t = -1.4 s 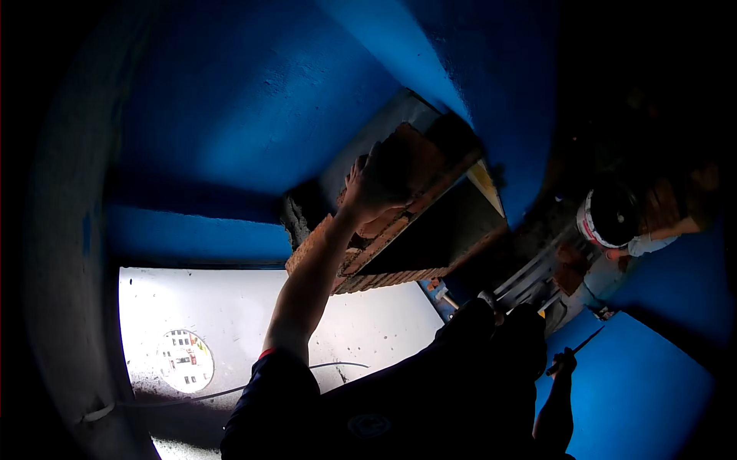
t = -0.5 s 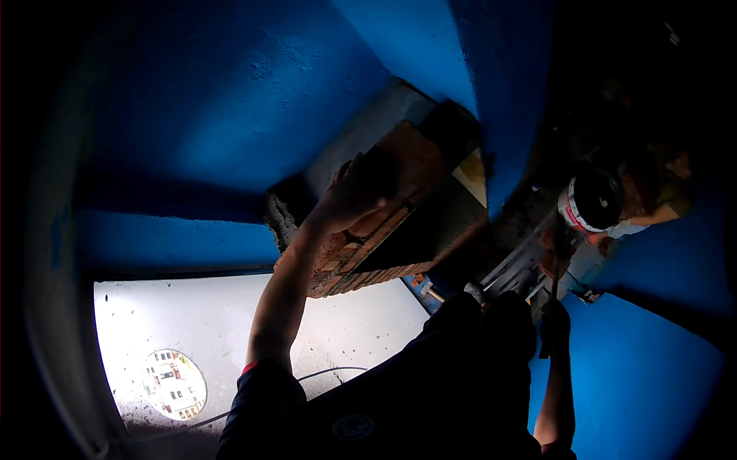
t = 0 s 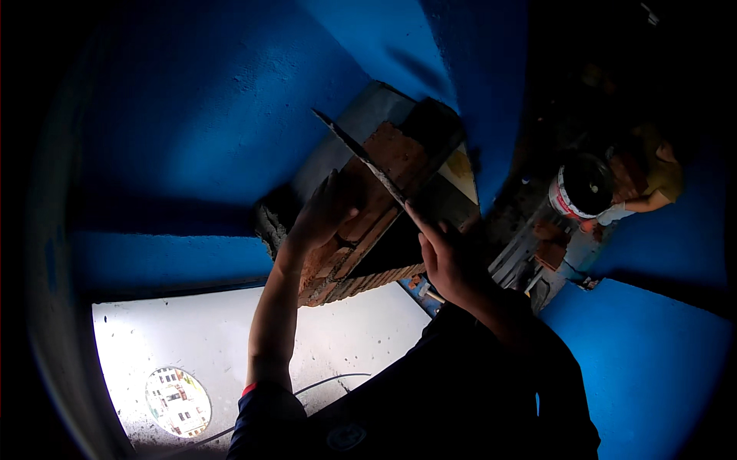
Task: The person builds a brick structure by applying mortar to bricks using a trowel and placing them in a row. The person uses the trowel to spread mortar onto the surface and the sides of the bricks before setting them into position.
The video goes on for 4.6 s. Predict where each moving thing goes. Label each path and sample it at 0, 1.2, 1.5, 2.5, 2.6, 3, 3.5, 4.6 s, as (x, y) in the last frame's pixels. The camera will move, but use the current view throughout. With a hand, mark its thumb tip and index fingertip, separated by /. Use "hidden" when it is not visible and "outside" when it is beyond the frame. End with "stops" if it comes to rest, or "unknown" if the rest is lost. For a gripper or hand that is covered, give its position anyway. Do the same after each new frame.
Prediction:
metal brick trowel: (374, 170) (366, 183) (360, 190) (423, 244) (411, 255) (448, 248) (436, 233) hidden
left hand: (354, 208)/(345, 174) (354, 210)/(348, 177) (351, 216)/(353, 183) (351, 211)/(352, 177) (350, 211)/(350, 177) (351, 213)/(347, 175) (341, 214)/(338, 183) (501, 264)/(503, 250)
right hand: (424, 242)/(413, 206) (417, 245)/(410, 222) (410, 251)/(400, 224) (412, 303)/(417, 315) (402, 319)/(409, 331) (430, 311)/(434, 333) (416, 298)/(424, 319) (560, 307)/(560, 314)

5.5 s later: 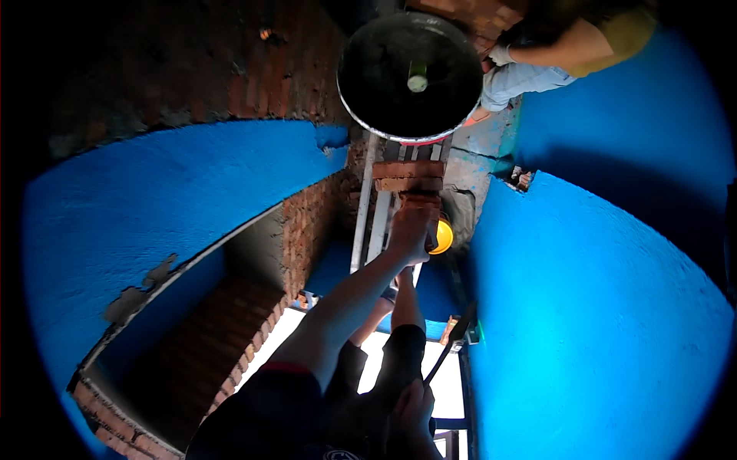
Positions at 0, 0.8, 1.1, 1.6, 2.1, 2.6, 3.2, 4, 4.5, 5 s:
metal brick trowel: (449, 347) hidden hidden (263, 455) outside outside (226, 429) (276, 378) (321, 355) (268, 412)
half red brick: (418, 209) outside outside hidden (69, 368) outside (186, 424) hidden (69, 382) (73, 377)
left hand: (424, 246)/(426, 207) outside outside unknown
right hand: (416, 380)/(404, 394) outside outside outside outside outside outside (346, 447)/(371, 428) (387, 421)/(413, 430) outside/(352, 455)

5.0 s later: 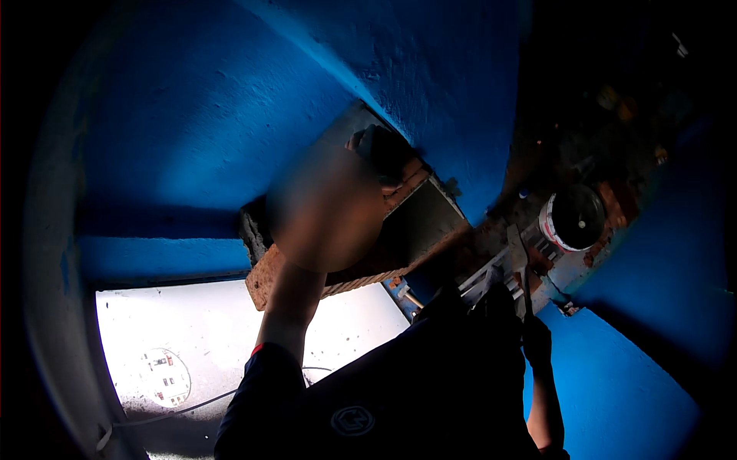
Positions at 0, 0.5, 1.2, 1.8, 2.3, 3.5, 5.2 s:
metal brick trowel: (524, 276) (502, 248) (406, 158) (409, 159) (392, 167) (462, 227) hidden
half red brick: (389, 155) (386, 151) (379, 153) (379, 152) (365, 159) (384, 153) (381, 159)
left hand: (400, 184)/(381, 126) (401, 184)/(373, 122) (392, 183)/(370, 134) (385, 174)/(359, 136) (376, 171)/(359, 143) (394, 162)/(379, 124) (439, 314)/(440, 305)
right hand: (526, 318)/(524, 321) (523, 320)/(524, 319) (449, 220)/(442, 195) (447, 217)/(443, 195) (427, 223)/(424, 201) (459, 282)/(456, 298) (494, 339)/(491, 346)

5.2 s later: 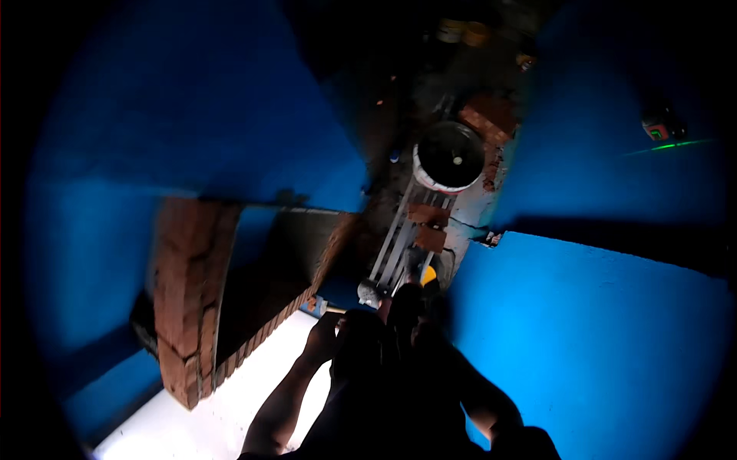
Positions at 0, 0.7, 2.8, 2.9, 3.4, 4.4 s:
metal brick trowel: hidden (456, 291) (473, 278) (476, 282) (478, 279) (362, 298)
full red brick: (428, 214) (428, 214) (124, 352) (131, 345) (146, 337) (146, 342)
left hand: (348, 328)/(344, 318) (408, 232)/(407, 220) (112, 339)/(116, 331) (119, 330)/(119, 329) (140, 326)/(135, 343) (167, 385)/(168, 378)
right hand: (422, 319)/(423, 327) (436, 314)/(435, 322) (461, 296)/(459, 294) (462, 303)/(461, 300) (457, 308)/(462, 304) (427, 370)/(442, 370)

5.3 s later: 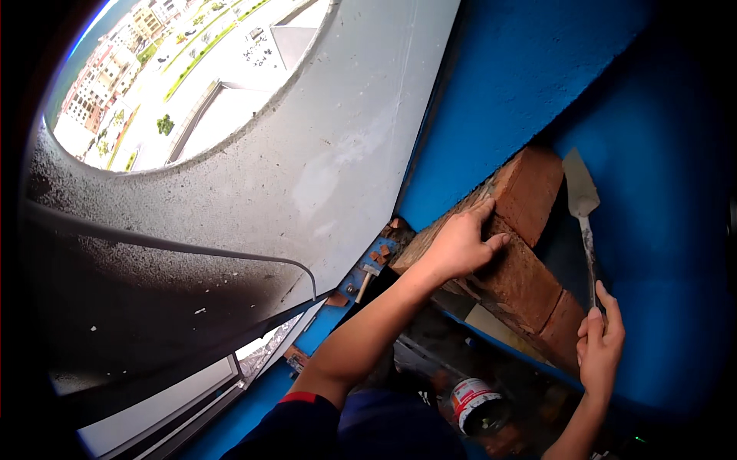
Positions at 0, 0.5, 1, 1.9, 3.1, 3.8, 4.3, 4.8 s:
metal brick trowel: (585, 224) (563, 186) (508, 195) (577, 207) (581, 202) (435, 275) (447, 192) (440, 221)
left hand: (506, 237)/(489, 200) (556, 279)/(539, 228) (554, 278)/(534, 229) (540, 273)/(530, 228) (512, 208)/(508, 195) (446, 338)/(442, 325) (433, 217)/(426, 216) (418, 252)/(415, 249)
right hand: (594, 308)/(593, 288) (613, 273)/(607, 247) (572, 235)/(562, 216) (603, 287)/(600, 267) (593, 278)/(589, 261) (416, 382)/(419, 362) (446, 398)/(452, 390) (469, 427)/(467, 427)

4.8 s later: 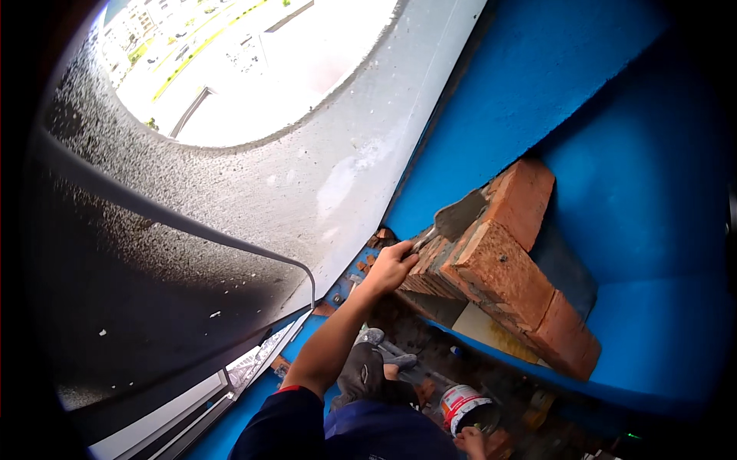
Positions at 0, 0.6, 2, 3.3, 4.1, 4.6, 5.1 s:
metal brick trowel: (438, 228) (494, 255) hidden hidden (373, 361) (412, 293) (527, 197)
green-handled mortar scoop: hidden hidden (456, 420) (433, 422) (515, 420) (560, 368) (559, 218)
left hand: (416, 257)/(412, 255) (446, 310)/(456, 286) (350, 340)/(336, 342) (307, 356)/(296, 353) (362, 373)/(353, 380) (403, 350)/(403, 321) (516, 222)/(510, 230)
right hand: (464, 430)/(462, 429) (440, 409)/(438, 408) (459, 415)/(456, 415) (421, 426)/(427, 423) (504, 459)/(502, 456) (560, 425)/(543, 415) (536, 237)/(538, 237)

